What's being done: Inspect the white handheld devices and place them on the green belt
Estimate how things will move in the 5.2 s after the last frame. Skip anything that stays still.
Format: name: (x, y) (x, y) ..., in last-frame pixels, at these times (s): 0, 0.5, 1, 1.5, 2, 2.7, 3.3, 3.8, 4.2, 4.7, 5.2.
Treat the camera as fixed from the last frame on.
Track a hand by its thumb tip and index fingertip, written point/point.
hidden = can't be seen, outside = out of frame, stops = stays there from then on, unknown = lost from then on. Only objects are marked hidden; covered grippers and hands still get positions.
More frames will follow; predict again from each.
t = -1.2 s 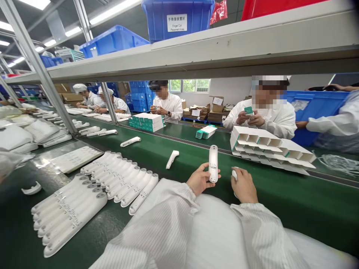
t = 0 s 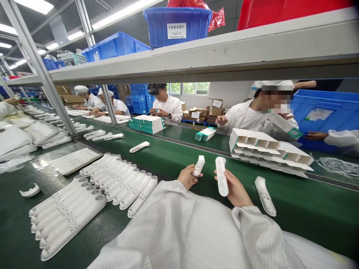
white handheld device: (222, 176) (225, 183) outside stops
white handheld device: (199, 166) (210, 166) (218, 169) (222, 171) (222, 176) (223, 184) (240, 196) stops
white handheld device: (140, 146) (140, 146) (140, 146) (140, 146) (140, 146) (140, 146) (140, 146) (140, 146) (179, 163) (222, 166) (225, 170)
left hand: (195, 169)/(196, 165) (211, 177)/(211, 167) (216, 183)/(217, 171) (222, 187)/(215, 167) (203, 168)/(204, 170) (207, 178)/(209, 176) (207, 179)/(210, 177) (197, 171)/(198, 165) (184, 167)/(186, 167) (215, 178)/(216, 174) (218, 181)/(220, 171)
right hand: (223, 172)/(219, 168) (225, 181)/(228, 175) (221, 173)/(217, 168) (224, 170)/(220, 169) (226, 170)/(218, 169) (221, 181)/(223, 175) (206, 192)/(203, 194) (208, 188)/(205, 189) (208, 186)/(205, 188) (222, 170)/(217, 168) (223, 171)/(218, 170)

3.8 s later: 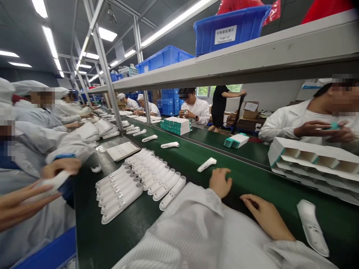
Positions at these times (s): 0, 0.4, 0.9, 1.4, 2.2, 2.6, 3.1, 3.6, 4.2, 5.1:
white handheld device: (206, 164) (222, 166) (300, 180) (303, 185) (291, 190) (292, 192) (273, 199) outside stops
white handheld device: (170, 145) (170, 145) (170, 145) (170, 145) (170, 145) (170, 145) (170, 145) (170, 145) (223, 165) (289, 180)
left hand: (231, 179)/(232, 172) (215, 171)/(217, 171) (256, 191)/(256, 186) (261, 196)/(262, 184) (250, 181)/(244, 175) (245, 182)/(242, 181) (248, 189)/(247, 188) (243, 187)/(243, 184) (214, 172)/(214, 168) (262, 194)/(267, 186)
right hand: (244, 200)/(240, 200) (244, 197)/(240, 199) (266, 183)/(258, 181) (269, 186)/(260, 183) (276, 184)/(262, 179) (276, 185)/(261, 178) (265, 198)/(269, 193) (242, 199)/(236, 197) (242, 199)/(236, 200) (272, 184)/(262, 180)

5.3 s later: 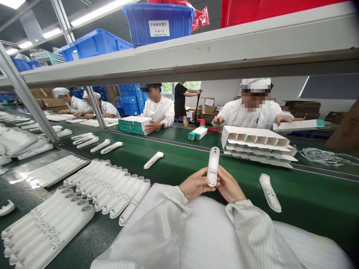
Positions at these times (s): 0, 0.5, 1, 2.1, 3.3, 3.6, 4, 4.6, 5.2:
white handheld device: (213, 167) (215, 174) (218, 176) (341, 207) stops
white handheld device: (153, 160) (153, 160) (169, 159) (210, 165) (215, 174) (216, 176) (216, 176) (218, 174) (289, 199)
left hand: (211, 179)/(215, 169) (214, 181)/(208, 165) (170, 166)/(164, 158) (209, 174)/(210, 169) (198, 165)/(200, 165) (198, 168)/(199, 168) (199, 172)/(201, 171) (199, 177)/(202, 173) (190, 171)/(192, 165)
right hand: (217, 169)/(212, 164) (219, 166)/(213, 167) (222, 166)/(213, 165) (216, 170)/(214, 167) (218, 168)/(212, 165) (219, 169)/(213, 165) (219, 167)/(213, 166) (220, 180)/(221, 172) (202, 186)/(198, 188)

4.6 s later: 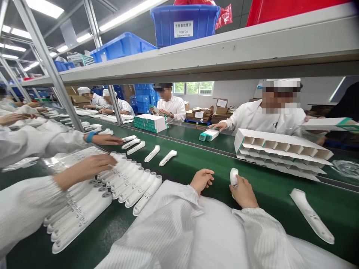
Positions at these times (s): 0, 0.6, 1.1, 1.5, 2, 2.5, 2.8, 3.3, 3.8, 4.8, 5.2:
white handheld device: (234, 177) (328, 212) stops
white handheld device: (168, 158) (168, 158) (190, 162) (222, 159) (241, 168) (240, 172) (239, 175) (233, 177) (233, 183) outside outside
white handheld device: (136, 147) (136, 147) (136, 147) (136, 147) (136, 147) (136, 147) (136, 147) (136, 147) (136, 147) (185, 161) (216, 164)
left hand: (211, 177)/(214, 174) (202, 170)/(204, 165) (188, 163)/(189, 166) (210, 167)/(213, 166) (223, 178)/(228, 173) (231, 187)/(223, 166) (214, 169)/(215, 172) (217, 176)/(218, 177) (217, 179)/(218, 179) (184, 163)/(187, 164) (209, 169)/(212, 168)
right hand: (232, 183)/(234, 175) (214, 188)/(209, 188) (214, 186)/(210, 187) (221, 176)/(218, 175) (229, 171)/(225, 169) (233, 169)/(228, 169) (235, 170)/(229, 165) (232, 171)/(230, 168) (232, 182)/(233, 175) (209, 186)/(206, 188) (220, 175)/(217, 172)

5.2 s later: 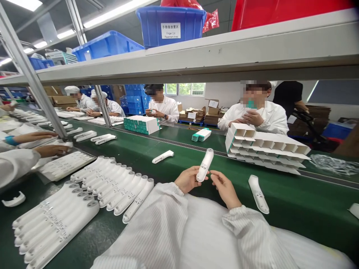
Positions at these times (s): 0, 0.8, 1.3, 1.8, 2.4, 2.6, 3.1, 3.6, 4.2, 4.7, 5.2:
white handheld device: (205, 165) (215, 168) (221, 176) (222, 178) (225, 180) (226, 181) (256, 192) stops
white handheld device: (163, 156) (163, 156) (163, 156) (188, 161) (209, 166) (213, 167) (217, 170) (221, 171) (224, 175) (225, 180) (249, 193)
left hand: (201, 170)/(204, 169) (213, 181)/(214, 168) (208, 174)/(205, 164) (184, 170)/(187, 168) (209, 177)/(211, 169) (211, 178)/(213, 170) (214, 183)/(218, 171) (221, 189)/(215, 167) (208, 172)/(208, 175) (210, 180)/(211, 179) (210, 183)/(212, 182)
right hand: (211, 175)/(209, 172) (220, 171)/(216, 167) (223, 169)/(217, 167) (224, 170)/(216, 168) (221, 181)/(225, 173) (224, 182)/(225, 176) (221, 171)/(216, 166) (221, 170)/(218, 170) (225, 170)/(218, 166) (221, 180)/(226, 173) (215, 182)/(214, 174)

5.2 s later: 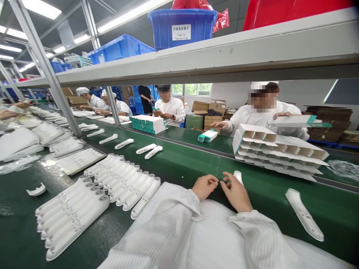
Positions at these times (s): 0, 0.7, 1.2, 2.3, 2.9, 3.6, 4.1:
white handheld device: (154, 152) (154, 152) (154, 152) (186, 163) (245, 167) (252, 174) (249, 178)
white handheld device: (146, 149) (146, 149) (146, 149) (146, 149) (146, 149) (146, 149) (201, 165)
left hand: (217, 184)/(219, 184) (217, 186)/(219, 188) (217, 187)/(219, 189) (184, 166)/(187, 167) (220, 178)/(221, 173) (209, 170)/(208, 167) (193, 168)/(196, 170)
right hand: (222, 183)/(221, 176) (215, 190)/(212, 189) (216, 190)/(213, 190) (213, 189)/(210, 188) (230, 171)/(224, 171) stops

